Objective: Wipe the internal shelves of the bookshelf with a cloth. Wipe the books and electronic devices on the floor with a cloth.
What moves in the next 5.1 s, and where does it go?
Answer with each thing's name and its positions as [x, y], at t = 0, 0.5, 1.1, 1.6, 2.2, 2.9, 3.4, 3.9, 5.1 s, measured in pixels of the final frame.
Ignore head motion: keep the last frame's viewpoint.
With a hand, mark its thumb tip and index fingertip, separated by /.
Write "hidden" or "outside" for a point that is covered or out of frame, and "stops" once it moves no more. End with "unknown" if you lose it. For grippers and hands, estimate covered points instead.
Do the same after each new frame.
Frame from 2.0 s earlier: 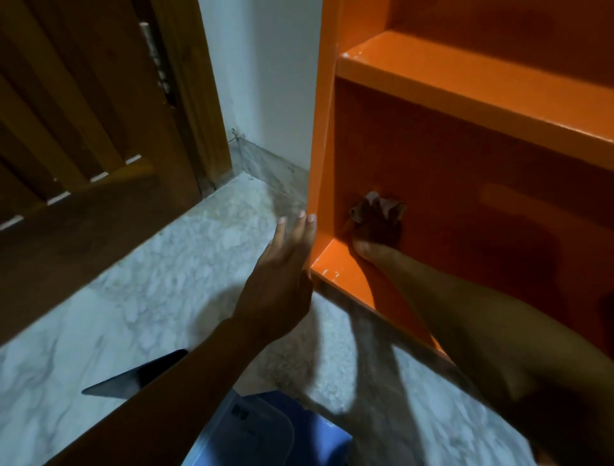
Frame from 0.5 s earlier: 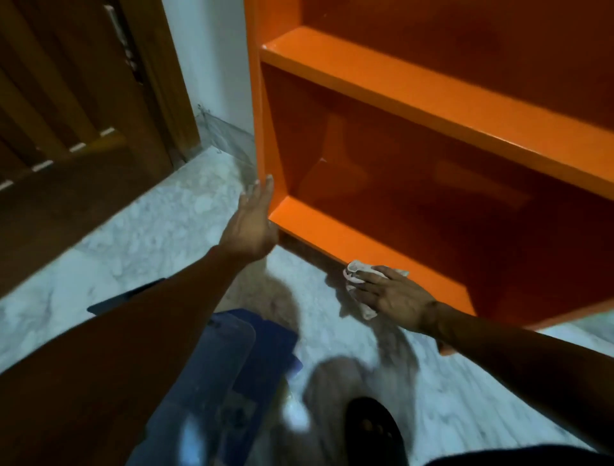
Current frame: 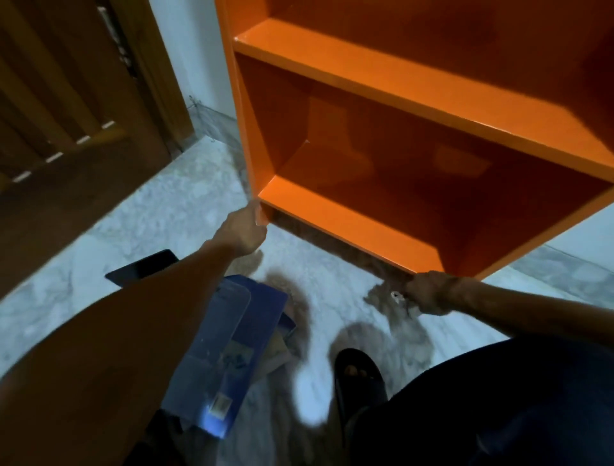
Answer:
white cloth with red stripes: [401, 298] [300, 275] [271, 252] [296, 177] [246, 55] [163, 244] [117, 166] [232, 277] [172, 200]
blue math textbook: [226, 351] [234, 348] [237, 349] [230, 304] [220, 194] [164, 179] [193, 183] [108, 137] [130, 134]
left hand: [262, 224]/[258, 199] [224, 317]/[204, 307] [208, 314]/[202, 306] [177, 260]/[182, 258] [74, 97]/[81, 88] outside [26, 117]/[36, 101] outside [94, 150]/[25, 58]
right hand: [415, 308]/[406, 302] [306, 269]/[312, 272] [275, 244]/[286, 254] [283, 171]/[279, 168] [291, 135]/[223, 74] [215, 250]/[170, 233] [166, 212]/[96, 187] [230, 269]/[212, 290] [155, 239]/[134, 187]

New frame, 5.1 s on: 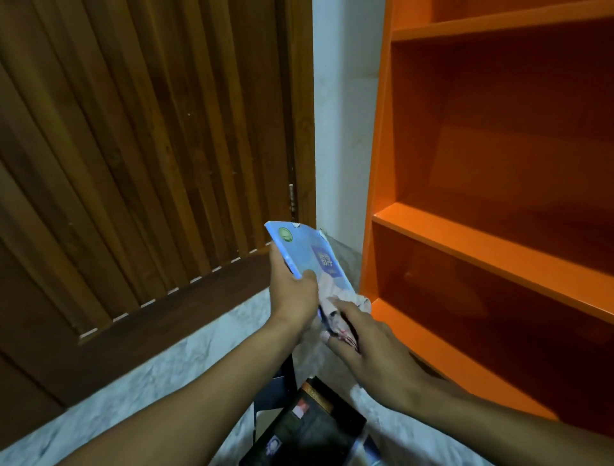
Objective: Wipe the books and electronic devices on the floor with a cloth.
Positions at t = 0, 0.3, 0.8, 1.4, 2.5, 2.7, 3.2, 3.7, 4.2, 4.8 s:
white cloth with red stripes: [341, 309] [374, 282] [350, 258] [348, 301] [358, 366] [368, 358] [395, 292] [477, 215] [501, 207] [491, 217]
blue math textbook: [312, 264] [313, 300] [316, 297] [278, 307] [302, 294] [321, 289] [353, 233] [420, 150] [432, 140] [431, 156]
left hand: [307, 276]/[294, 234] [291, 269]/[291, 227] [291, 246]/[284, 209] [254, 256]/[254, 233] [275, 248]/[284, 229] [287, 246]/[295, 225] [303, 255]/[310, 244] [382, 178]/[378, 182] [406, 166]/[406, 169] [406, 168]/[396, 158]
right hand: [328, 330]/[322, 298] [388, 268]/[369, 275] [364, 290]/[342, 255] [359, 287]/[343, 283] [336, 315]/[342, 299] [353, 308]/[349, 292] [393, 242]/[393, 225] [495, 158]/[504, 153] [518, 157]/[522, 153] [504, 172]/[511, 166]

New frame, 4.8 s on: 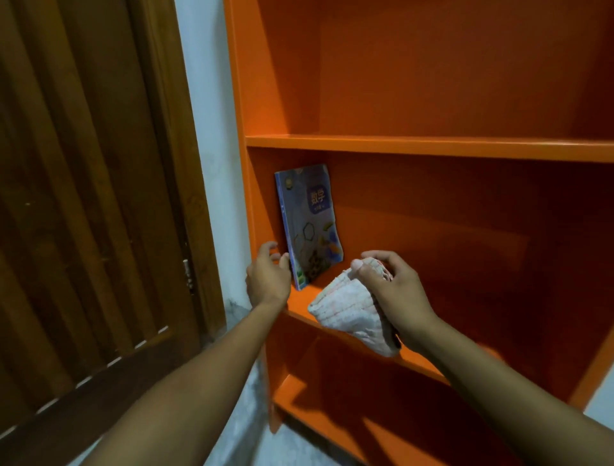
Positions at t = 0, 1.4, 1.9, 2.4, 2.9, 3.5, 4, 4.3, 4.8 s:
white cloth with red stripes: [351, 307] [227, 447] [228, 443] [230, 445] [253, 407] [177, 424] [197, 419] [173, 363] outside
left hand: [284, 252]/[274, 241] outside outside outside [141, 452]/[152, 447] [89, 380]/[107, 380] [88, 396]/[106, 406] [132, 401]/[152, 412] [35, 400]/[67, 390]
right hand: [354, 265]/[361, 256] [227, 429]/[236, 404] [225, 423]/[224, 410] [230, 422]/[227, 420] [264, 386]/[253, 392] [213, 462]/[175, 437] [200, 400]/[201, 396] [165, 408]/[159, 356] outside

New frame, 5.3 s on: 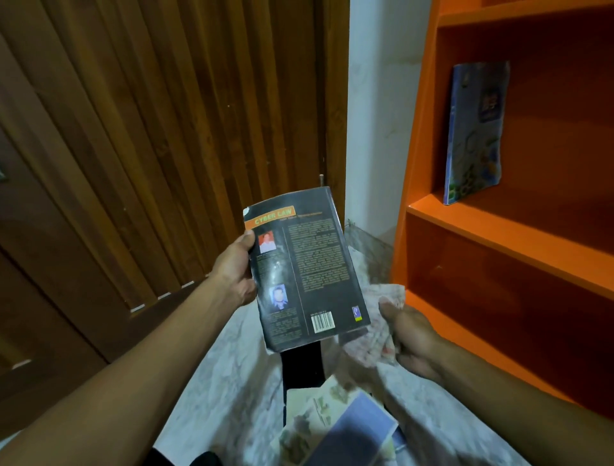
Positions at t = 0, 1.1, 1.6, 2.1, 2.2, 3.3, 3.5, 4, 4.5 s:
white cloth with red stripes: [374, 327] [350, 290] [451, 225] [363, 278] [356, 297] [319, 294] [304, 329] [361, 343] [405, 283]
black Cyber Law book: [305, 269] [344, 279] [355, 301] [331, 278] [317, 275] [310, 286] [294, 275] [311, 266] [368, 227]
left hand: [256, 234]/[270, 235] [319, 263]/[301, 228] [320, 259]/[317, 228] [301, 246]/[290, 219] [285, 247]/[275, 222] [281, 263]/[269, 238] [257, 259]/[243, 241] [270, 238]/[273, 221] [316, 240]/[329, 227]
right hand: [370, 298]/[367, 314] [342, 298]/[338, 282] [468, 210]/[449, 210] [362, 297]/[352, 291] [355, 314]/[345, 305] [325, 321]/[315, 285] [332, 358]/[296, 329] [343, 305]/[351, 289] [396, 239]/[396, 235]

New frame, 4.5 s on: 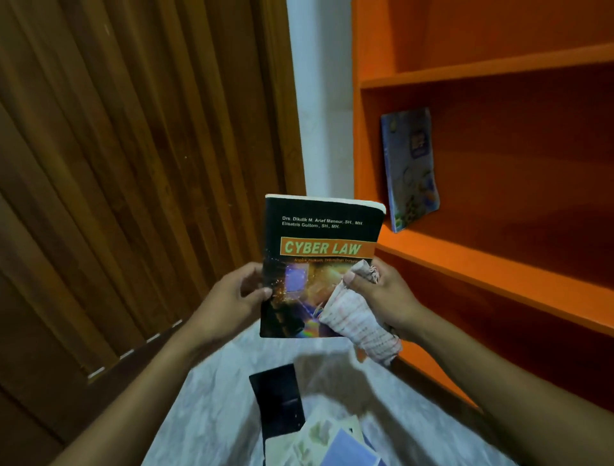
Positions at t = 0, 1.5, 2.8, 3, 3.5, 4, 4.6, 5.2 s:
white cloth with red stripes: [357, 315] [470, 231] [342, 337] [342, 333] [373, 292] [316, 315] [313, 354] [285, 308]
black Cyber Law book: [317, 267] [433, 165] [408, 185] stops
lavender and green kolam hias book: [331, 446] hidden outside outside [293, 356] [287, 328] [254, 328] [300, 329]
left hand: [270, 284]/[281, 270] [401, 203]/[392, 201] [317, 425]/[312, 416] [316, 406]/[319, 405] [262, 304]/[267, 304] [241, 280]/[246, 281] [217, 285]/[222, 286] [260, 289]/[263, 283]
right hand: [345, 274]/[345, 270] [473, 190]/[473, 197] [337, 318]/[336, 327] [344, 316]/[338, 320] [381, 280]/[370, 280] [336, 350]/[299, 318] [319, 327]/[311, 328] [302, 350]/[270, 310]

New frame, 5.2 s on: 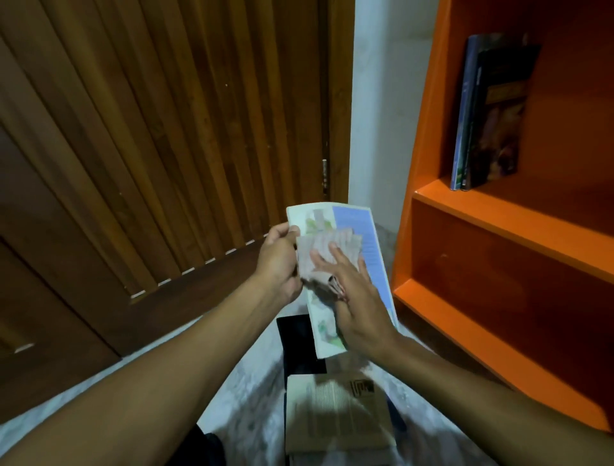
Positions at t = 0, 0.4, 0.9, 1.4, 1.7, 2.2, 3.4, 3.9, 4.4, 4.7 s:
white cloth with red stripes: [328, 255] [325, 357] [371, 330] [351, 329] [335, 284] [427, 230] [373, 263] [351, 252] [302, 345] [343, 342]
lavender and green kolam hias book: [341, 279] [290, 261] [312, 271] [319, 277] [316, 266] [333, 277] [305, 282] [346, 294] [289, 253] [301, 252]
left hand: [301, 232]/[304, 226] [247, 225]/[248, 218] [258, 232]/[260, 224] [332, 246]/[300, 230] [298, 246]/[281, 222] [299, 235]/[303, 202] [271, 236]/[279, 218] [322, 242]/[333, 224] [247, 219]/[253, 204] [254, 211]/[263, 196]
right hand: [343, 300]/[313, 254] [333, 348]/[329, 357] [362, 274]/[346, 280] [331, 291]/[335, 277] [318, 311]/[315, 278] [434, 221]/[439, 207] [384, 247]/[373, 242] [357, 289]/[329, 253] [323, 358]/[298, 351] [339, 305]/[343, 305]

